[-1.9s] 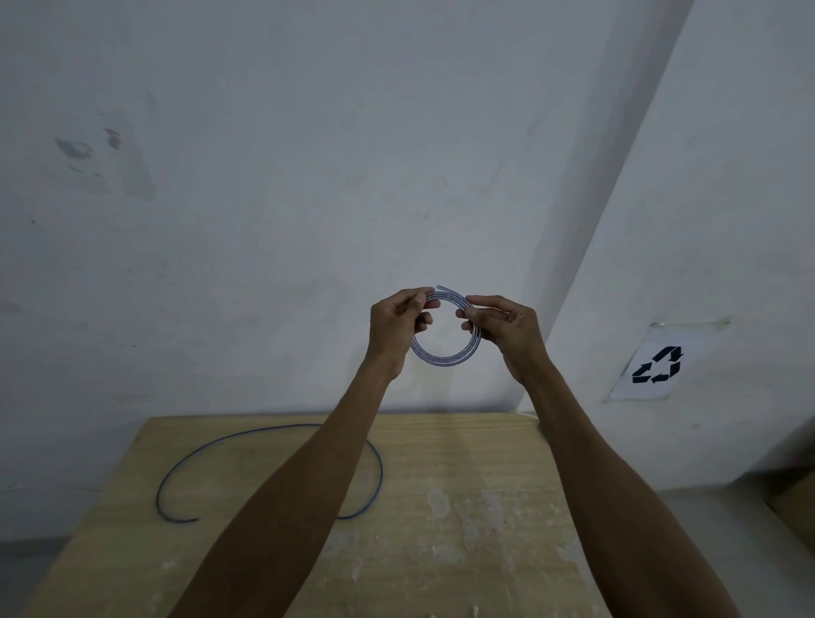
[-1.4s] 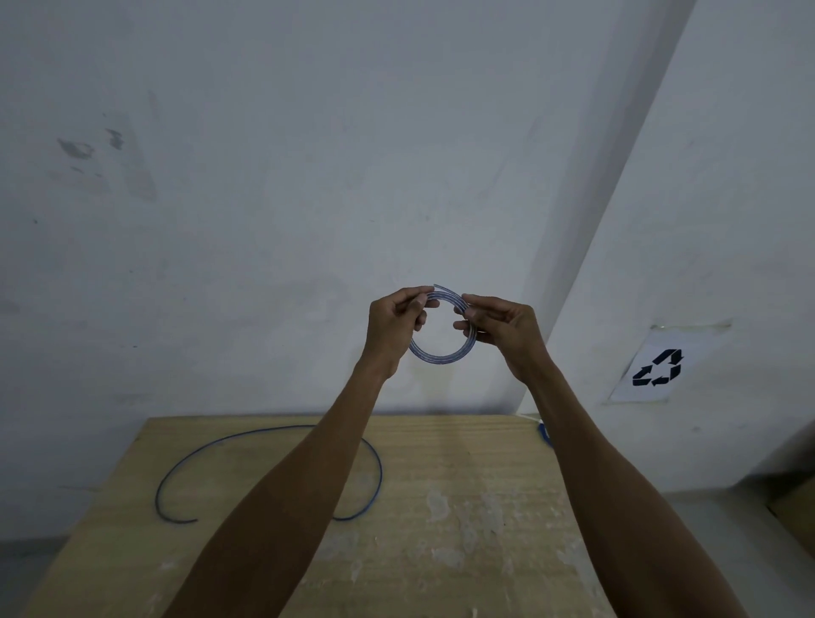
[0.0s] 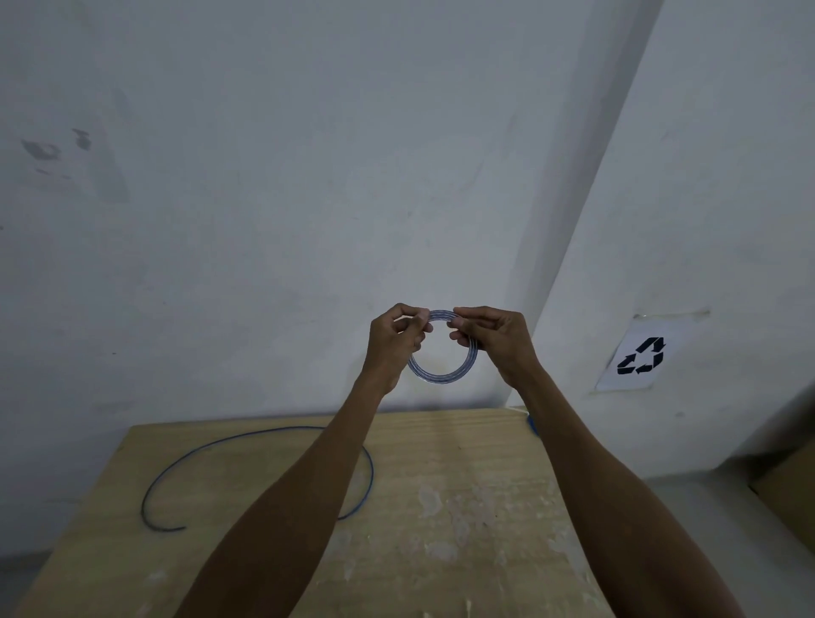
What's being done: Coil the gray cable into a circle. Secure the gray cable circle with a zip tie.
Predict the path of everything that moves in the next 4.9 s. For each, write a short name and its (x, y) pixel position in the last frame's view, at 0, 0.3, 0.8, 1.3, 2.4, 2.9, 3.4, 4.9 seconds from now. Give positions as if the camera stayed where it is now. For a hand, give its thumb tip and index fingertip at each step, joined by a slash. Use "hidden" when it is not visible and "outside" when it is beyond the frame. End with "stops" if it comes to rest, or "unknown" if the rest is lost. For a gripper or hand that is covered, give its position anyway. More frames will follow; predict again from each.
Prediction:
gray cable coil: (442, 347) (438, 342) (437, 384) (457, 492) (481, 431) (470, 428) (453, 403) (470, 416)
white zip tie: (467, 608) (467, 608) (467, 608) outside (496, 397) (459, 408) (441, 382) (468, 375)
left hand: (423, 313)/(425, 321) (417, 313)/(421, 318) (415, 359)/(419, 362) (441, 467)/(444, 467) (469, 394)/(473, 397) (460, 388)/(462, 392) (437, 366)/(441, 367) (458, 372)/(462, 346)
right hand: (458, 323)/(455, 313) (456, 327)/(451, 308) (461, 370)/(461, 360) (460, 595)/(473, 589) (498, 373)/(497, 378) (469, 364)/(469, 363) (463, 407)/(446, 387) (474, 355)/(467, 363)

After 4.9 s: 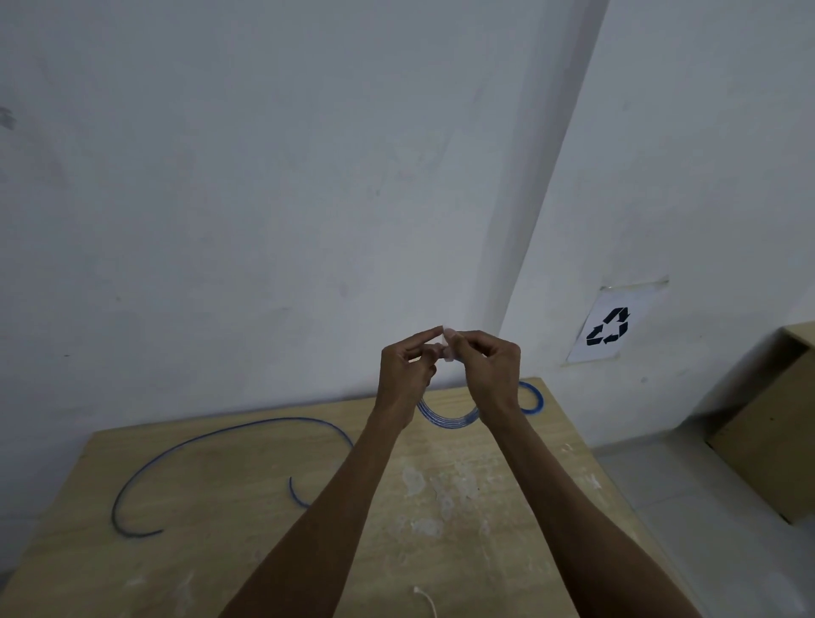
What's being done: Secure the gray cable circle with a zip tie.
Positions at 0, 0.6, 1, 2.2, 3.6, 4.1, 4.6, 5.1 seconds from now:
gray cable coil: (450, 392) (453, 392) (437, 440) (445, 402) (426, 374) (421, 373) (417, 372) (413, 374)
white zip tie: (446, 347) (452, 347) (434, 413) (445, 355) (419, 338) (414, 335) stops
left hand: (436, 350)/(438, 323) (436, 350)/(447, 332) (423, 402)/(434, 394) (424, 367)/(441, 339) (400, 341)/(417, 334) (410, 330)/(417, 335) (409, 334)/(411, 333) (403, 335)/(405, 333)
right hand: (450, 331)/(443, 340) (460, 330)/(456, 326) (480, 291)/(479, 286) (452, 335)/(446, 328) (438, 342)/(437, 338) (436, 349)/(434, 337) (427, 350)/(427, 339) (425, 350)/(425, 338)

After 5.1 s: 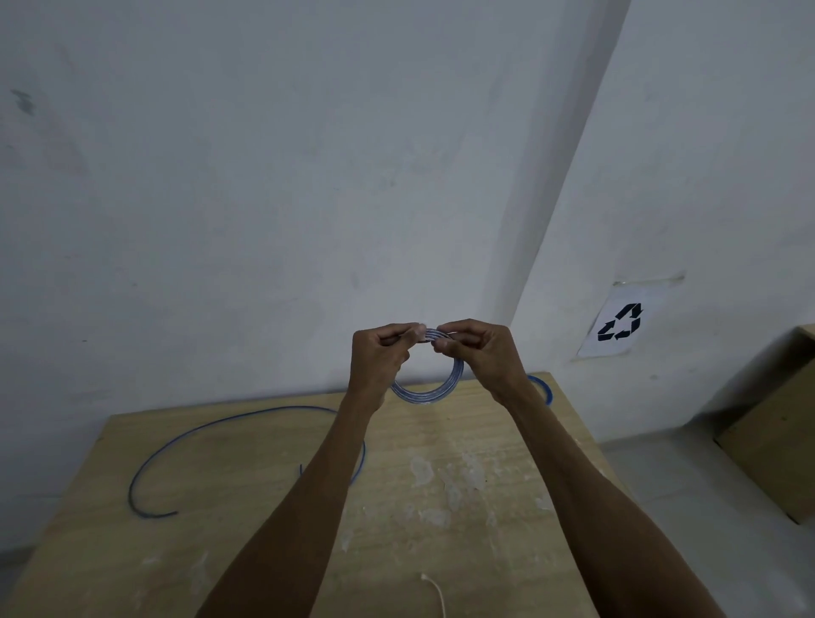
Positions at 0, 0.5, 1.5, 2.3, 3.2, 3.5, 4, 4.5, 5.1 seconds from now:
gray cable coil: (427, 366) (427, 358) (427, 351) (427, 355) (424, 349) (427, 337) (433, 339) (470, 363) (534, 380)
white zip tie: (423, 329) (418, 321) (421, 316) (423, 318) (420, 308) (427, 302) (424, 306) (467, 330) (519, 358)
left hand: (417, 328)/(419, 326) (413, 320)/(416, 317) (414, 314)/(416, 310) (418, 320)/(417, 316) (416, 311)/(422, 312) (404, 316)/(411, 304) (407, 333)/(400, 312) (454, 370)/(442, 349) (518, 385)/(511, 383)
right hand: (439, 342)/(439, 330) (442, 330)/(440, 321) (447, 325)/(442, 314) (449, 305)/(441, 305) (432, 294)/(428, 301) (447, 309)/(440, 307) (456, 341)/(454, 331) (487, 378)/(493, 359) (551, 386)/(555, 380)

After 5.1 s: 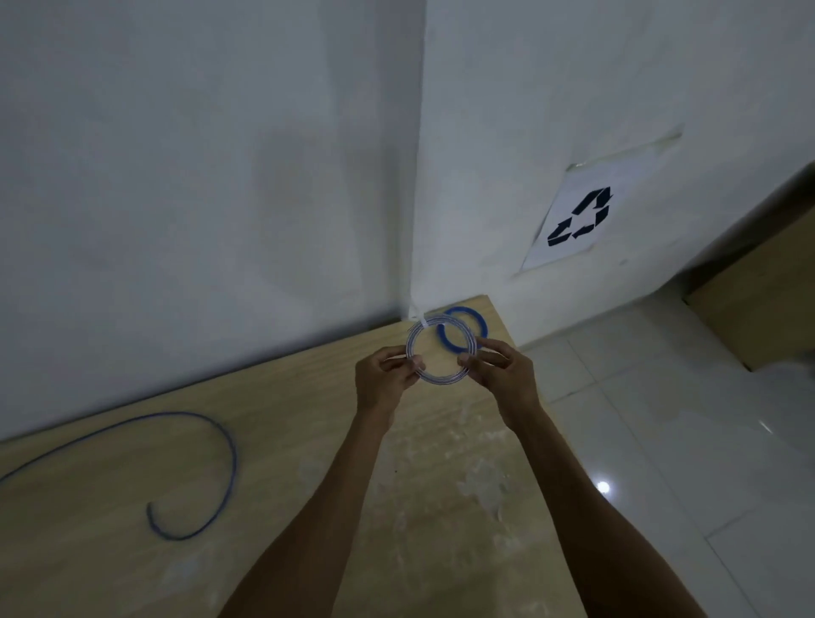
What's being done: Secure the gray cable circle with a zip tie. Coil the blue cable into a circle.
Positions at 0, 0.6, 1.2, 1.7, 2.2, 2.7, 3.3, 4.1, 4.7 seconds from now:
gray cable coil: (442, 349) (465, 326) stops
long blue cable: (127, 420) (127, 420) (127, 420) (127, 420) (127, 420) (127, 420) (169, 434) (176, 357) (230, 354)
left hand: (419, 363)/(411, 357) (453, 333)/(446, 329) (445, 345)/(435, 340) (340, 449)/(333, 423) (217, 538)/(201, 504) (193, 541)/(206, 521) (157, 543)/(161, 491) outside/(12, 445) (24, 456)/(54, 447)
right hand: (463, 360)/(472, 344) (488, 323)/(486, 313) (466, 339)/(483, 316) (413, 410)/(429, 386) (283, 504)/(303, 466) (239, 524)/(222, 484) (167, 503)/(158, 502) (168, 506)/(166, 510) (103, 440)/(127, 431)

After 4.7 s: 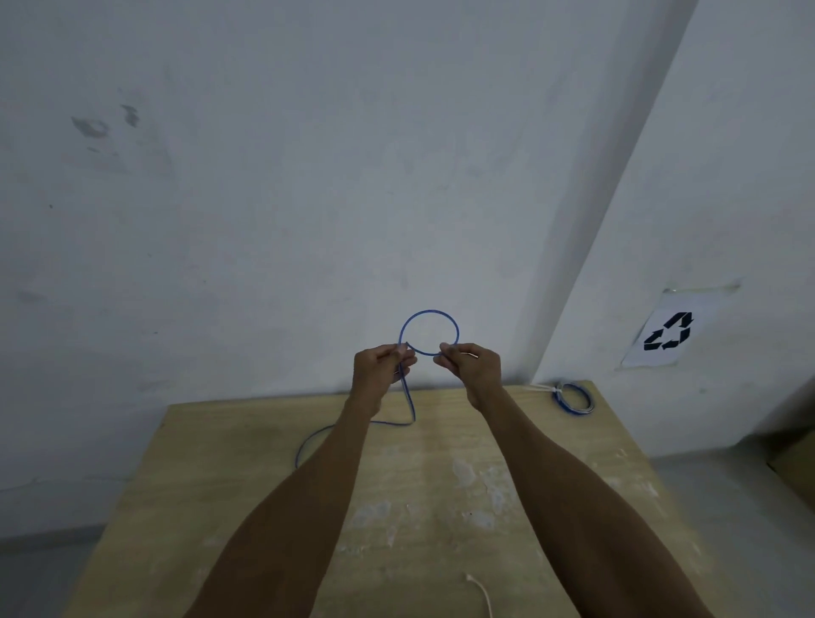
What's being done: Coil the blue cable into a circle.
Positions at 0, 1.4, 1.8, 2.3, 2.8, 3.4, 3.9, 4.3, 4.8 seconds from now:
long blue cable: (407, 376) (392, 359) (400, 355) (404, 357) (408, 354) (399, 329) (418, 321) (416, 328) (414, 336)
left hand: (404, 348)/(409, 352) (401, 333)/(406, 326) (413, 331)/(415, 326) (421, 334)/(418, 330) (417, 337)/(417, 327) (398, 308)/(396, 301) (406, 293)/(406, 288) (396, 318)/(397, 311) (399, 320)/(401, 313)
right hand: (441, 350)/(444, 353) (434, 335)/(434, 331) (429, 329)/(429, 324) (431, 332)/(433, 328) (441, 327)/(443, 321) (452, 318)/(452, 328) (437, 354)/(436, 355) (450, 335)/(444, 322) (447, 335)/(446, 319)

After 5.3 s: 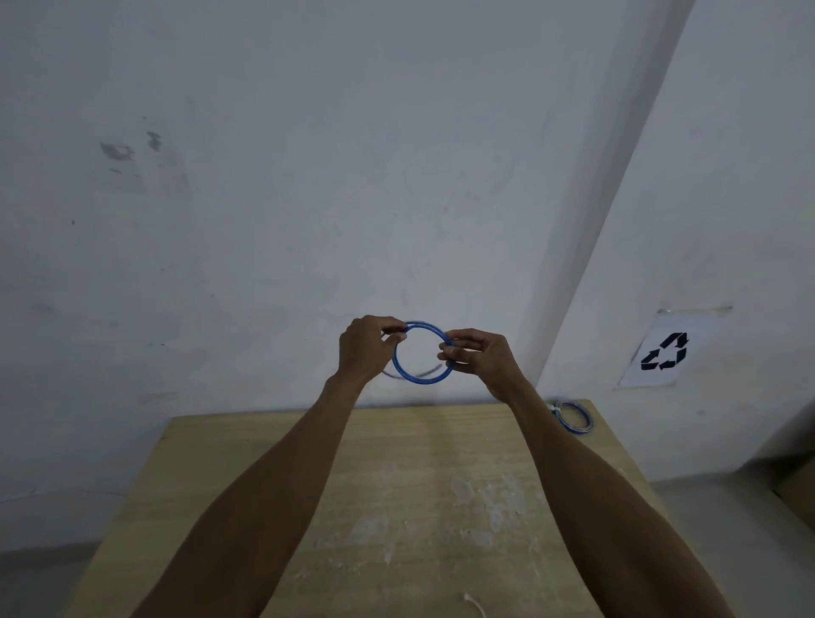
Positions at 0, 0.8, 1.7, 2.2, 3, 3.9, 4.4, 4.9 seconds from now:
right hand: (446, 351)/(446, 339) (451, 348)/(450, 335) (442, 331)/(434, 332) (438, 339)/(436, 334) (444, 338)/(441, 327) (440, 327)/(437, 320) stops

